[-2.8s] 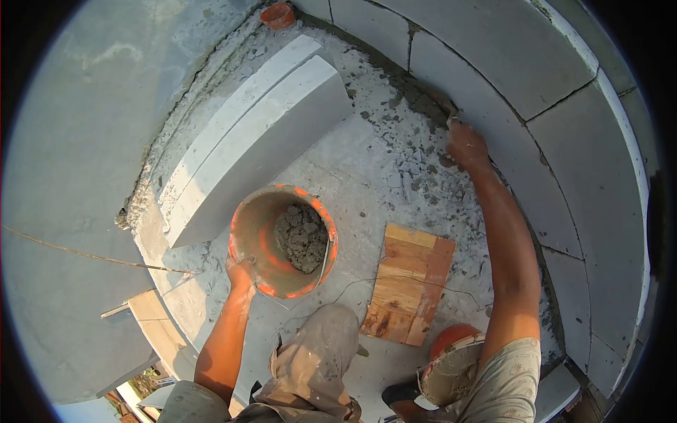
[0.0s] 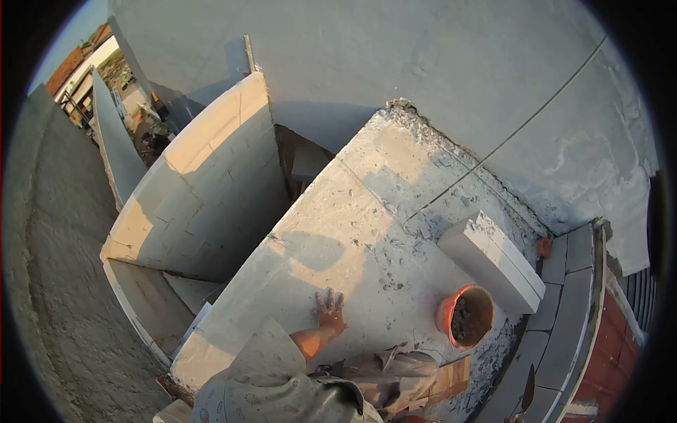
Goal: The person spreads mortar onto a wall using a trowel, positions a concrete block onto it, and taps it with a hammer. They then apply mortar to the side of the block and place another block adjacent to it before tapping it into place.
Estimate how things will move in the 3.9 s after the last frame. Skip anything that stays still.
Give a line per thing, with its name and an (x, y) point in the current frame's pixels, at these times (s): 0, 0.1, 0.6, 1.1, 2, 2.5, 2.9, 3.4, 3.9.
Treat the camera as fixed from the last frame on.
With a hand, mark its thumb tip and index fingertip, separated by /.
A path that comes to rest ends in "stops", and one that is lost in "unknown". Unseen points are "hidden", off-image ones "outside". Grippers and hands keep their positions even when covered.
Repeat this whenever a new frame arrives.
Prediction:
orange bucket of mortar scraps: (465, 316) (465, 316) (465, 316) (470, 318) (493, 347) (481, 356) (485, 364) (483, 361) (480, 356)
masonry trowel: (529, 389) (534, 405) outside (503, 380) (500, 372) (485, 403) (490, 402) (481, 422) outside
left hand: (347, 326)/(342, 295) (349, 327)/(344, 295) (366, 307)/(358, 289) (473, 305)/(468, 293) (496, 339)/(508, 326) (487, 347)/(497, 334) (493, 357)/(503, 347) (491, 351)/(502, 342) (488, 345)/(497, 332)
right hand: (506, 418)/(513, 416) outside outside (490, 393)/(488, 393) (489, 396)/(489, 395) (473, 415)/(473, 415) (476, 413)/(474, 415) outside outside

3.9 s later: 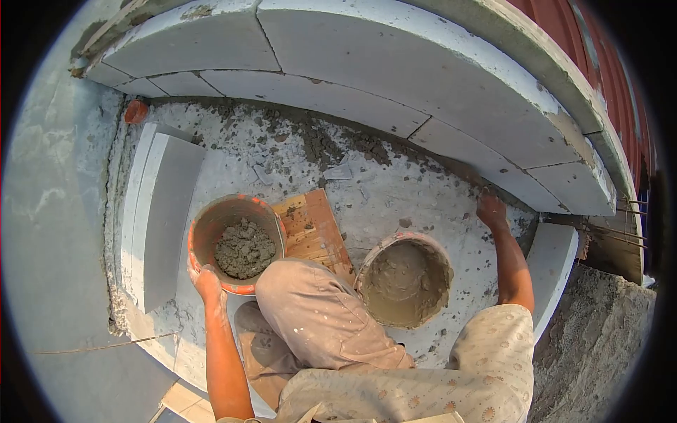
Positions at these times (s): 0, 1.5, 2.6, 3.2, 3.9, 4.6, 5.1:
masonry trowel: (461, 172) (498, 215) (501, 225) (475, 201) (283, 167) (296, 149) (230, 230)
left hand: (209, 265)/(193, 246) (212, 256)/(198, 232) (210, 255)/(197, 232) (210, 254)/(199, 233) (214, 248)/(201, 230) (208, 255)/(193, 236) (215, 266)/(199, 254)
right hand: (481, 198)/(484, 188) (472, 229)/(476, 231) (483, 227)/(485, 232) (490, 221)/(496, 221) (329, 186)/(336, 182) (318, 174)/(325, 170) (274, 237)/(276, 224)

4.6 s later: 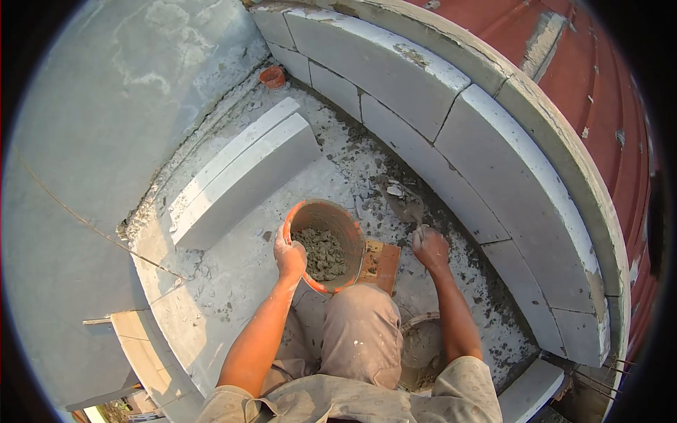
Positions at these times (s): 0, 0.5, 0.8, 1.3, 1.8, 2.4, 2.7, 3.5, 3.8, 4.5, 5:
orange bucket of mortar scraps: (323, 245) (317, 256) (298, 258) (291, 259) stops
mortar-coated bucket of wet mortar: (422, 351) (422, 351) (422, 351) (422, 351) (443, 367) (444, 382) (443, 368) (453, 376) (444, 354) (433, 346) (433, 346)
masonry trowel: (408, 207) (330, 237) (423, 250) (466, 390) outside (433, 410) (455, 395) (430, 397) (445, 405) (549, 413) (547, 407)
left hand: (293, 243)/(289, 220) (289, 256)/(279, 236) (267, 265)/(257, 250) (384, 335)/(385, 326) (430, 358)/(439, 344) (445, 380)/(453, 367) (436, 362)/(443, 349) (453, 376)/(458, 362) (434, 345)/(438, 337) (368, 358)/(366, 339) (368, 358)/(368, 338)
right hand: (414, 236)/(419, 236) (366, 265)/(372, 256) (416, 301)/(422, 303) (433, 419)/(439, 416) outside outside outside/(459, 422) (410, 420)/(423, 413) (423, 421)/(431, 417) outside outside

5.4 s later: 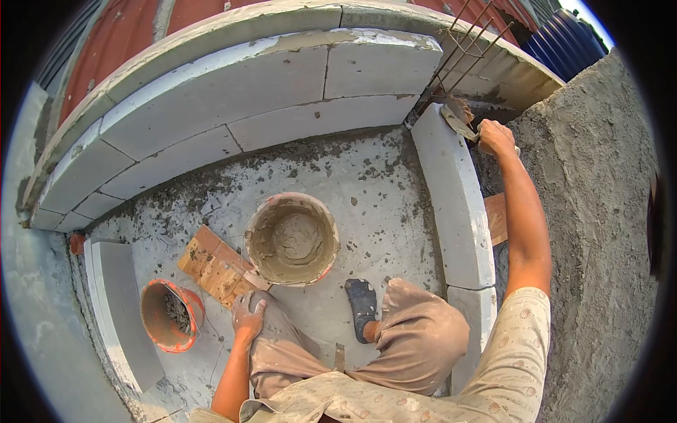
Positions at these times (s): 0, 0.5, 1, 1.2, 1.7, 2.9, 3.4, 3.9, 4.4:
mortar-coated bucket of wet mortar: (291, 239) (291, 239) (318, 238) (325, 246) (335, 242) (298, 237) (299, 236) (292, 234) (292, 234)
masonry trowel: (459, 124) (473, 189) (362, 239) (346, 240) (338, 272) (484, 209) (488, 224) (468, 204) (305, 238)
left hand: (263, 303)/(250, 293) (227, 265)/(231, 263) (282, 229)/(282, 220) (293, 238)/(293, 227) (309, 224)/(314, 215) (248, 228)/(259, 223) (249, 228)/(260, 224) (253, 323)/(243, 318) (154, 369)/(155, 363)
right hand: (488, 138)/(485, 135) (491, 218)/(490, 214) (407, 243)/(406, 238) (381, 247)/(382, 245) (362, 300)/(362, 298) (506, 232)/(506, 232) (490, 266)/(497, 257) (458, 241)/(463, 234) (351, 248)/(342, 226)

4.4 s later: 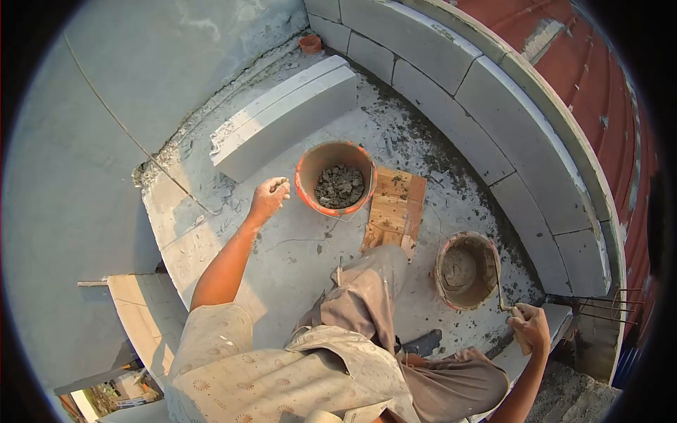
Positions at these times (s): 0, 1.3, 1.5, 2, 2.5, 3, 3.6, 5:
masonry trowel: (499, 286) hidden hidden hidden hidden hidden hidden (478, 373)
large white concrete block: (288, 123) (285, 126) (282, 122) (297, 143) (306, 158) (275, 116) (279, 181) (417, 153)
small broken concrete block piece: hidden hidden hidden hidden hidden hidden (247, 110) (244, 94)
left hand: (287, 183)/(287, 181) (228, 162)/(223, 161) (223, 158)/(217, 156) (205, 155)/(213, 165) (231, 182)/(240, 192) (261, 202)/(264, 202) (275, 202)/(284, 209) (276, 193)/(343, 160)
right hand: (512, 319)/(516, 304) (445, 183)/(451, 170) (360, 106)/(369, 100) (341, 74)/(355, 70) (359, 88)/(370, 95) (273, 17)/(275, 20) (245, 78)/(251, 82) (482, 280)/(542, 167)

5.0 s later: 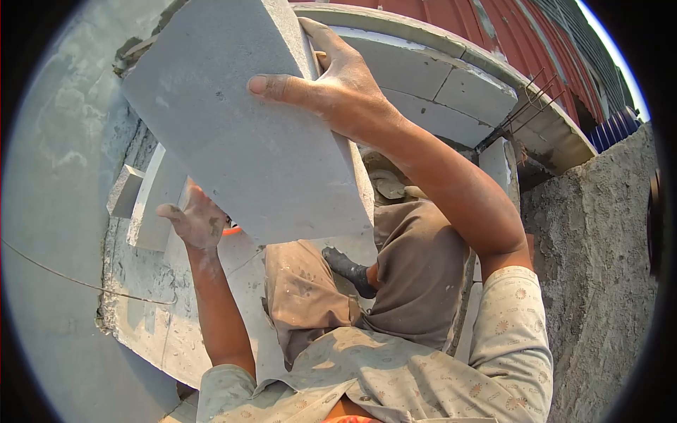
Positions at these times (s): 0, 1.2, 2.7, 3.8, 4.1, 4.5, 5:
masonry trowel: (394, 188) (402, 187) (412, 155) hidden hidden (413, 183) (413, 183)
large white concrete block: (254, 122) (361, 166) (320, 173) (440, 175) (503, 148) (553, 162) (534, 165)
left hand: (163, 202)/(200, 160) (359, 188)/(318, 154) (311, 201)/(268, 172) (432, 141)/(444, 154) (480, 125)/(494, 139) (538, 155)/(524, 152) (335, 158)/(335, 167)
right hand: (258, 104)/(288, 41) (412, 193)/(422, 195) (461, 189)/(455, 170) (471, 172)/(453, 174) (497, 200)/(525, 155) (562, 171)/(573, 152) (540, 163)/(549, 152)

